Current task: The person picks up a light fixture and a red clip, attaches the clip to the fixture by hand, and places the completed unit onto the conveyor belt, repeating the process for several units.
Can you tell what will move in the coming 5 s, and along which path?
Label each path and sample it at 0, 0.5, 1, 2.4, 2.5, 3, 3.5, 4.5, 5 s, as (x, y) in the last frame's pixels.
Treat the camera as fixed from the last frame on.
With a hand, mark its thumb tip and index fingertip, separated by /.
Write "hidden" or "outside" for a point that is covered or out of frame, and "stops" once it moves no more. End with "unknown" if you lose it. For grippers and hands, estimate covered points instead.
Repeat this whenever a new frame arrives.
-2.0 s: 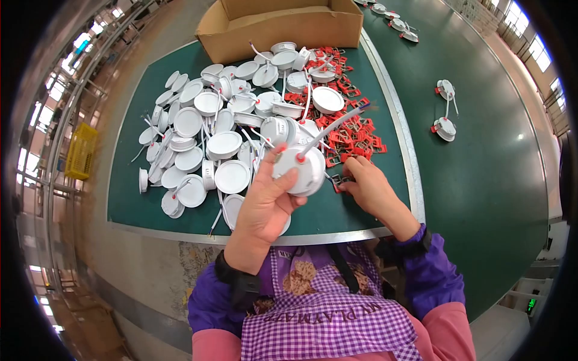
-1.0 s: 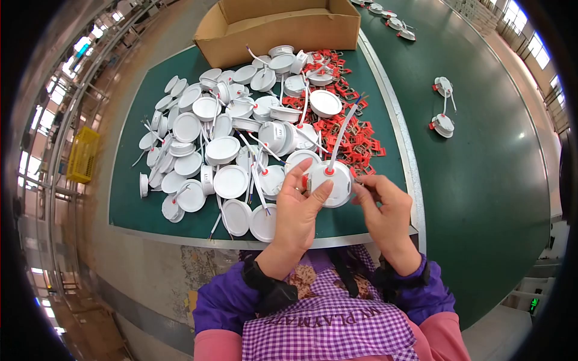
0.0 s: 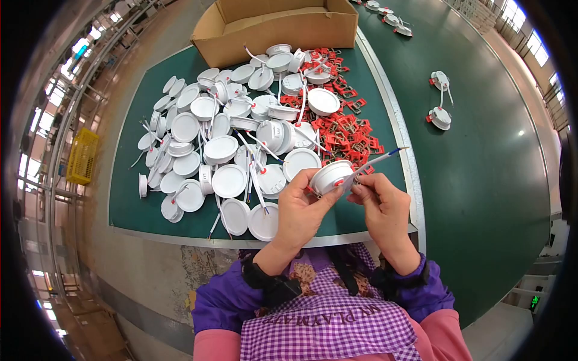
white round light fixture: (332, 179) (331, 187) (339, 193) (440, 135) stops
white round light fixture: (265, 221) (265, 221) (265, 221) (305, 186) (307, 185) (318, 189) (327, 219) (305, 193) (319, 193)
red spring clip: hidden hidden hidden (341, 168) (334, 177) (342, 176) (352, 201) (288, 176) (296, 198)
red spring clip: hidden hidden hidden hidden hidden hidden hidden (349, 160) (338, 174)
left hand: (340, 191)/(330, 174) (340, 199)/(334, 181) (350, 217)/(344, 181) (312, 195)/(307, 173) (316, 193)/(310, 172) (329, 201)/(325, 181) (334, 242)/(333, 218) (297, 192)/(293, 171) (314, 198)/(305, 179)
right hand: (356, 187)/(358, 183) (361, 190)/(365, 170) (366, 196)/(362, 176) (345, 177)/(349, 175) (339, 183)/(343, 178) (345, 192)/(347, 186) (351, 221)/(354, 195) (349, 165)/(356, 165) (343, 181)/(344, 177)

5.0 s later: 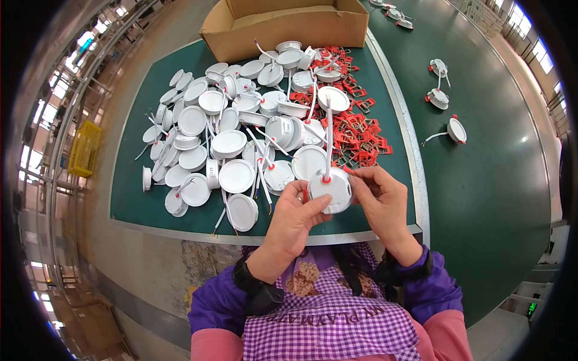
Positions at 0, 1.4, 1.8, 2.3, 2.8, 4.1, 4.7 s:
white round light fixture: (330, 190) (333, 197) (359, 192) (432, 111) stops
white round light fixture: (310, 162) (310, 162) (310, 162) (317, 163) (286, 155) (325, 180) (337, 200)
red spring clip: (305, 195) (318, 209) (334, 205) hidden hidden hidden hidden
red spring clip: (349, 172) (366, 190) (380, 186) hidden hidden hidden hidden
red spring clip: hidden hidden hidden (368, 175) (361, 177) (348, 172) (361, 186)
left hand: (324, 196)/(314, 176) (346, 217)/(343, 190) (361, 217)/(359, 184) (313, 180)/(324, 144) (285, 170)/(281, 131) (336, 192)/(332, 178) (343, 222)/(341, 201)
right hand: (354, 179)/(354, 175) (366, 207)/(373, 184) (379, 203)/(377, 179) (421, 156)/(421, 147) (370, 174)/(367, 168) (352, 192)/(352, 182) (363, 208)/(364, 176)

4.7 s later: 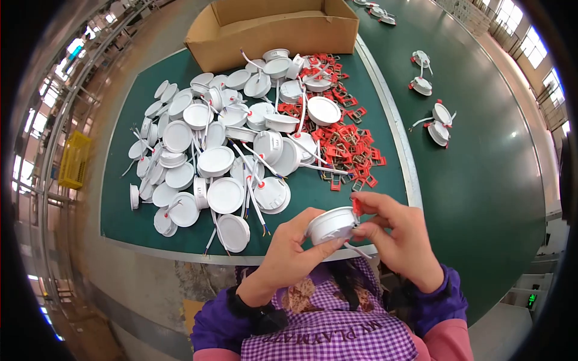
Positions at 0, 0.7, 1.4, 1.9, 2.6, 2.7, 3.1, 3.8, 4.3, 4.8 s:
white round light fixture: (332, 227) (297, 219) (319, 206) (322, 208) (323, 211) (325, 216) (347, 231) (450, 162) stops
white round light fixture: (233, 232) (233, 232) (233, 232) (233, 232) (233, 232) (233, 232) (233, 232) (236, 234) (231, 258) (317, 228)
red spring clip: (357, 208) (286, 193) (294, 214) (299, 217) (302, 221) (305, 226) (323, 240) hidden hidden hidden
red spring clip: (359, 184) (359, 200) (352, 195) (344, 195) (347, 195) (352, 199) (372, 212) hidden hidden hidden
left hand: (339, 243)/(336, 221) (287, 214)/(275, 182) (317, 206)/(307, 200) (330, 214)/(320, 192) (331, 219)/(323, 198) (333, 224)/(326, 203) (352, 246)/(348, 221) (256, 244)/(234, 221) (235, 265)/(226, 249) (313, 235)/(312, 210)
right hand: (359, 228)/(360, 196) (357, 191)/(361, 188) (362, 197)/(364, 190) (351, 209)/(350, 202) (350, 209)/(353, 203) (353, 216)/(358, 194) (371, 234)/(372, 203) (386, 194)/(390, 190) (347, 215)/(356, 214) (363, 225)/(367, 225)

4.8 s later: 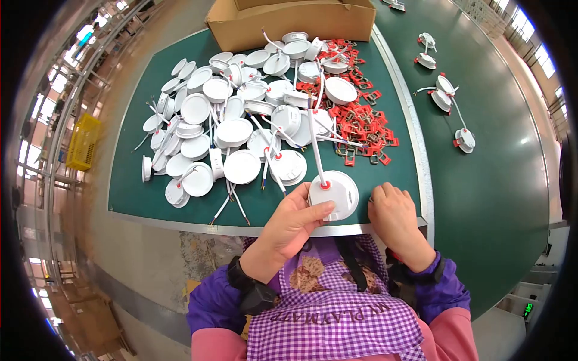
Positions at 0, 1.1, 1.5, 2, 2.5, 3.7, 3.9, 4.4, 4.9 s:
white round light fixture: (333, 195) (347, 182) (347, 195) (335, 196) (335, 194) (343, 186) (346, 192) (422, 150) (445, 129)
red spring clip: hidden (367, 175) (369, 191) (351, 206) (331, 221) hidden hidden hidden hidden
red spring clip: (381, 158) (381, 158) (381, 158) (381, 157) (385, 153) (367, 179) (374, 186) (442, 145) hidden
left hand: (329, 203)/(328, 181) (355, 193)/(351, 179) (350, 211)/(347, 189) (336, 213)/(332, 187) (339, 202)/(337, 181) (356, 202)/(354, 184) (360, 209)/(360, 189) (334, 191)/(330, 154) (317, 200)/(320, 172)
right hand: (375, 201)/(380, 201) (370, 187)/(373, 178) (367, 205)/(371, 179) (378, 164)/(385, 157) (388, 157)/(388, 160) (368, 198)/(375, 181) (375, 204)/(379, 181) (438, 153)/(439, 141) (375, 157)/(383, 157)

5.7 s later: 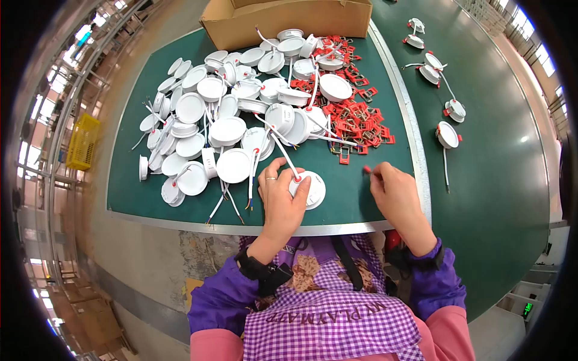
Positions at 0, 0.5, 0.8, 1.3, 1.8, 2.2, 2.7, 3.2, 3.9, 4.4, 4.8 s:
white round light fixture: (307, 190) (330, 181) (329, 180) (328, 180) (321, 193) (318, 197) (304, 191) (317, 192) (332, 190) (337, 195) (355, 194)
red spring clip: (368, 171) (359, 178) (348, 169) (344, 168) (342, 179) (339, 185) hidden hidden hidden hidden hidden
red spring clip: hidden hidden hidden hidden hidden (358, 148) (360, 152) (382, 164) (351, 181) (359, 183) (377, 181)
left hand: (306, 181)/(295, 170) (332, 184)/(320, 161) (339, 186)/(327, 167) (337, 189)/(328, 169) (329, 200)/(324, 178) (328, 204)/(325, 187) (309, 202)/(303, 183) (322, 196)/(322, 179) (341, 200)/(337, 184) (343, 209)/(342, 189) (363, 209)/(361, 190)
right hand: (374, 177)/(379, 176) (369, 186)/(367, 178) (358, 185)/(358, 175) (356, 188)/(355, 178) (352, 190)/(358, 175) (342, 199)/(346, 178) (361, 159)/(363, 147) (379, 172)/(380, 162) (360, 196)/(360, 188) (364, 199)/(367, 171) (379, 197)/(379, 173)

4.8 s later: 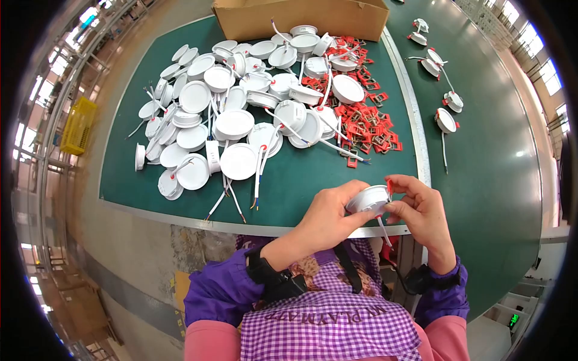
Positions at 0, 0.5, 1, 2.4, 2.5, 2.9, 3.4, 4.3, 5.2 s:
white round light fixture: (368, 200) (370, 211) (388, 223) (455, 125) stops
white round light fixture: (262, 99) (262, 99) (262, 99) (286, 111) (314, 146) (339, 180) (351, 184) (355, 193) (350, 200)
red spring clip: (389, 189) (375, 202) (375, 220) hidden hidden hidden hidden hidden hidden
red spring clip: (352, 160) (352, 160) (352, 160) (358, 161) (364, 163) (382, 169) (372, 177) (378, 184) (374, 189)
left hand: (373, 216)/(371, 196) (370, 227)/(367, 204) (360, 250)/(365, 228) (284, 121)/(281, 107) (310, 153)/(311, 134) (341, 186)/(339, 173) (357, 193)/(353, 183) (360, 206)/(359, 185) (362, 212)/(359, 194)
right hand: (388, 204)/(389, 180) (374, 212)/(374, 193) (371, 220)/(377, 225) (375, 163)/(367, 158) (377, 169)/(372, 164) (387, 173)/(390, 176) (378, 194)/(379, 185) (379, 201)/(384, 195) (374, 210)/(380, 197)

